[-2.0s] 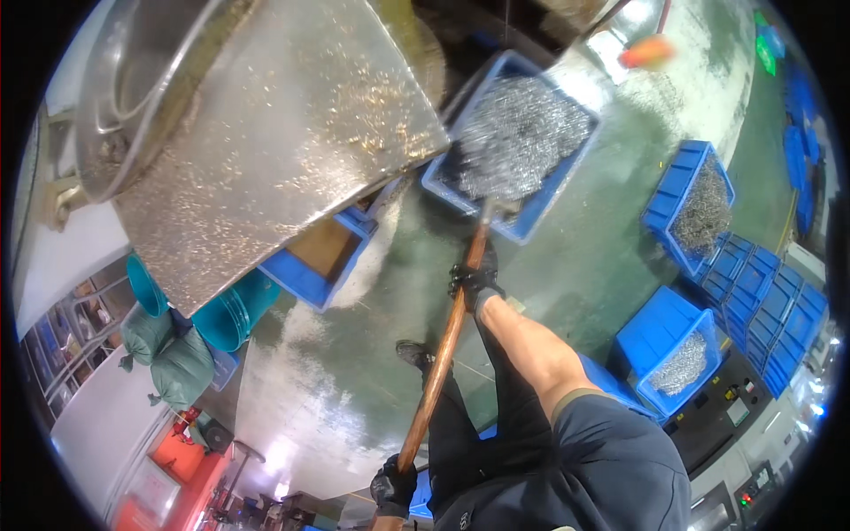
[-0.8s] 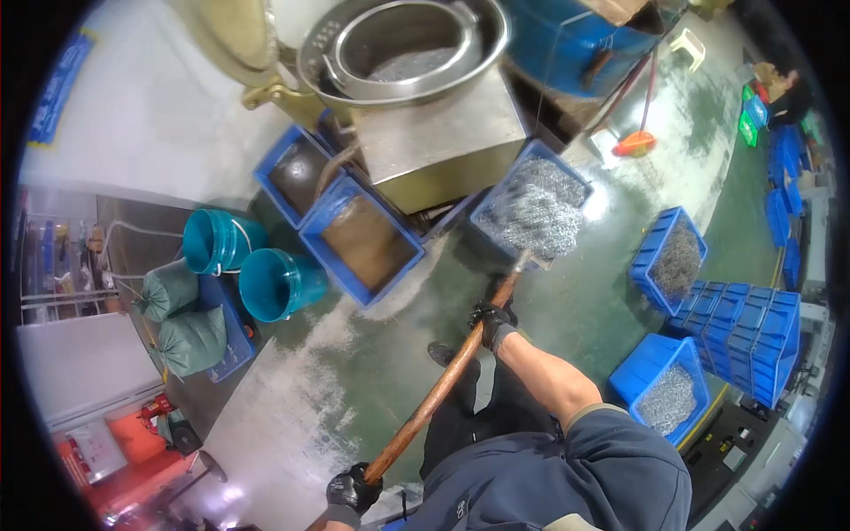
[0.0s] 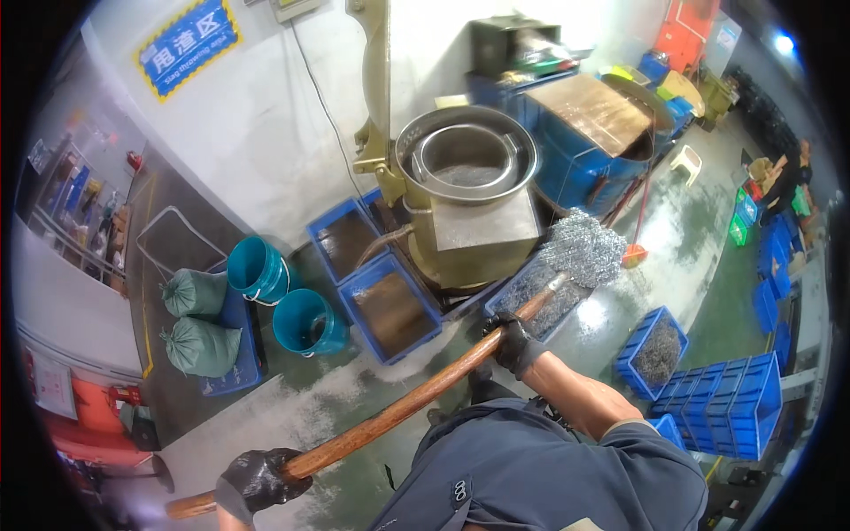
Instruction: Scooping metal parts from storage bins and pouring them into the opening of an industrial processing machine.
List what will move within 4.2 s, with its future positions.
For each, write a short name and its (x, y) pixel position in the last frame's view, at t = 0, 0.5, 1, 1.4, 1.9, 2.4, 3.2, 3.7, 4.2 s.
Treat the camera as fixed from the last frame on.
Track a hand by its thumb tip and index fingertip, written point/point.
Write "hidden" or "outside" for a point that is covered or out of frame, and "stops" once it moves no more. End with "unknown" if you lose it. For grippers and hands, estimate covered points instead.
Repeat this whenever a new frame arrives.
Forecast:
wooden-handled metal shovel: (460, 368) (421, 291) (403, 252) (413, 276) (441, 370) (495, 267) (501, 292) (466, 341) (453, 367)
left hand: (311, 486)/(300, 463) (299, 472)/(289, 449) (349, 440)/(317, 396) (370, 454)/(358, 443) (322, 445)/(320, 441) (494, 230)/(488, 229) (517, 257)/(528, 235) (401, 389)/(400, 369) (384, 444)/(380, 434)
right hand: (494, 312)/(491, 319) (441, 231)/(441, 238) (412, 190)/(407, 201) (407, 231)/(402, 236) (468, 327)/(467, 332) (506, 282)/(493, 283) (504, 293)/(482, 298) (488, 337)/(469, 349) (462, 385)/(458, 392)

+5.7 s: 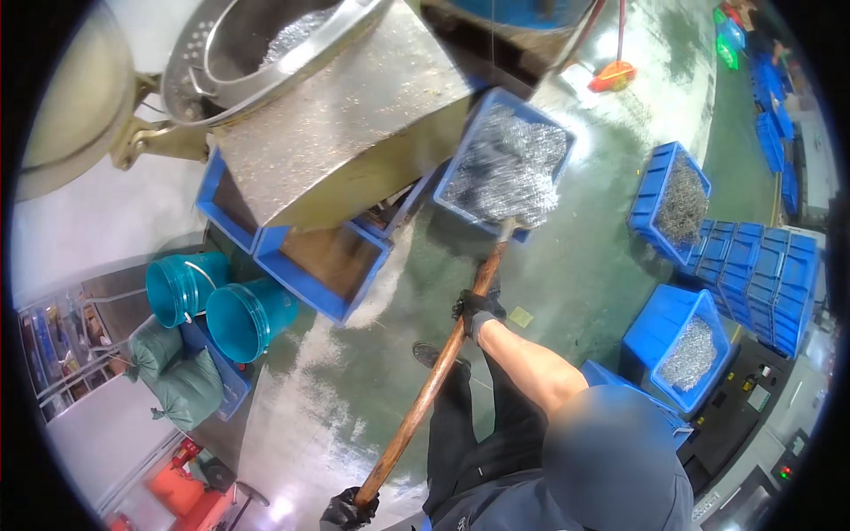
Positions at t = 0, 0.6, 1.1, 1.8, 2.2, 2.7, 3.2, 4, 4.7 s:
wooden-handled metal shovel: (454, 341) (424, 394) (376, 461) (136, 399) (213, 340) (137, 468) (115, 312) (225, 394) (399, 403)
left hand: (357, 498)/(366, 495) outside/(326, 526) outside outside outside unknown
right hand: (461, 292)/(462, 295) (443, 316)/(441, 323) (424, 314)/(424, 322) (121, 195)/(128, 209) (209, 183)/(210, 208) (129, 242)/(139, 249) (192, 140)/(186, 151) (199, 277)/(182, 274) (424, 296)/(413, 303)

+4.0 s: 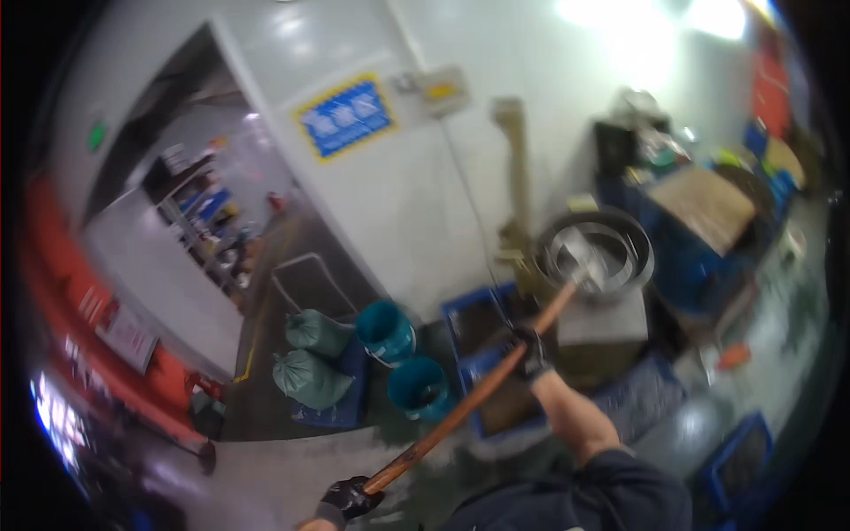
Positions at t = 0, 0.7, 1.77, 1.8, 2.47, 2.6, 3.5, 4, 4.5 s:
wooden-handled metal shovel: (494, 378) (552, 444) (589, 432) (595, 434) (585, 464) (577, 467) (553, 480) (545, 473) (541, 458)
left hand: (379, 494)/(372, 489) (407, 446)/(411, 438) (512, 460)/(528, 431) (510, 464)/(525, 436) (474, 525)/(470, 524) outside outside outside/(392, 515) (376, 507)/(378, 494)
right hand: (520, 334)/(513, 327) (579, 419)/(569, 422) (602, 421)/(592, 422) (603, 421)/(594, 423) (605, 440)/(602, 442) (594, 446)/(591, 447) (580, 452)/(575, 454) (577, 442)/(576, 445) (586, 419)/(585, 424)

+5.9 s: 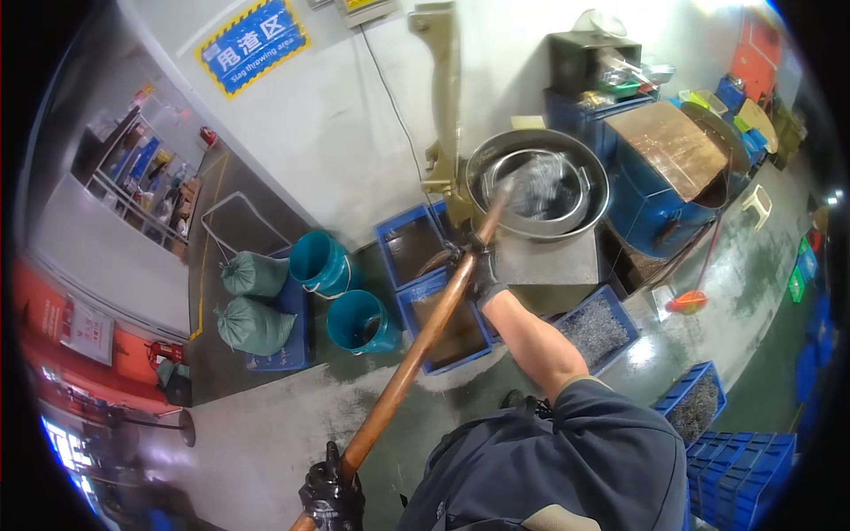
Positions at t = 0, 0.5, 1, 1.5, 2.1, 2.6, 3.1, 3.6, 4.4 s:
wooden-handled metal shovel: (448, 300) (456, 340) (487, 412) (550, 331) (525, 372) (519, 392) (515, 400) (490, 415) (480, 413)
left hand: (354, 473)/(323, 445) (348, 484)/(342, 470) (338, 464)/(342, 451) (573, 307)/(577, 297) (452, 424)/(448, 411) (429, 460)/(426, 455) (404, 466)/(403, 466) (336, 478)/(336, 476) (267, 467)/(272, 456)
right hand: (468, 236)/(460, 245) (473, 286)/(468, 286) (522, 372)/(514, 373) (542, 333)/(535, 329) (538, 357)/(529, 358) (538, 365)/(536, 366) (534, 375)/(533, 376) (519, 385)/(519, 384) (536, 363)/(534, 369)

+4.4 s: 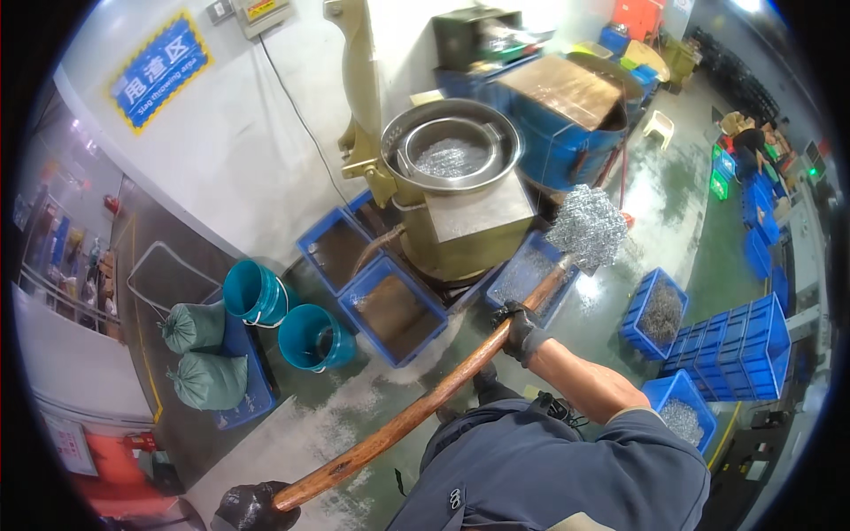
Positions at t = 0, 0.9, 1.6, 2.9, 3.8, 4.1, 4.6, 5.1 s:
wooden-handled metal shovel: (478, 357) (423, 290) (426, 287) (371, 286) (370, 289) (447, 353) (469, 344) (498, 343)
left hand: (293, 506)/(291, 493) (354, 499)/(357, 491) (366, 483)/(354, 472) outside outside/(245, 524) (304, 515)/(294, 497) (371, 412)/(361, 398) (430, 420)/(429, 419)
right hand: (504, 302)/(505, 307) (426, 233)/(429, 244) (426, 234)/(439, 237) (389, 267)/(378, 260) (384, 260)/(380, 254) (469, 326)/(468, 321) (481, 340)/(478, 338) (507, 333)/(507, 334)

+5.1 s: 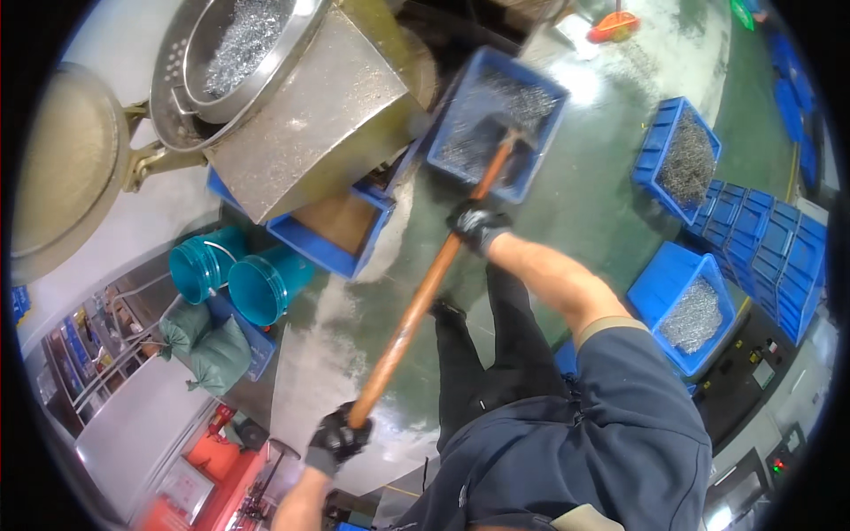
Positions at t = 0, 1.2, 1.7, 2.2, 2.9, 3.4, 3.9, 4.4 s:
wooden-handled metal shovel: (438, 268) (407, 246) (440, 273) (397, 286) (507, 251) (439, 294) (428, 248) (449, 249)
left hand: (359, 425)/(363, 413) (330, 415)/(344, 410) (380, 443)/(384, 432) (296, 445)/(283, 409) (408, 399)/(399, 380) (398, 449)/(388, 435) (377, 411)/(373, 395) (396, 401)/(396, 394)
right hand: (458, 228)/(460, 227) (427, 205)/(426, 207) (451, 236)/(456, 233) (423, 223)/(410, 229) (471, 212)/(467, 214) (447, 244)/(441, 250) (439, 207)/(432, 206) (455, 201)/(453, 202)

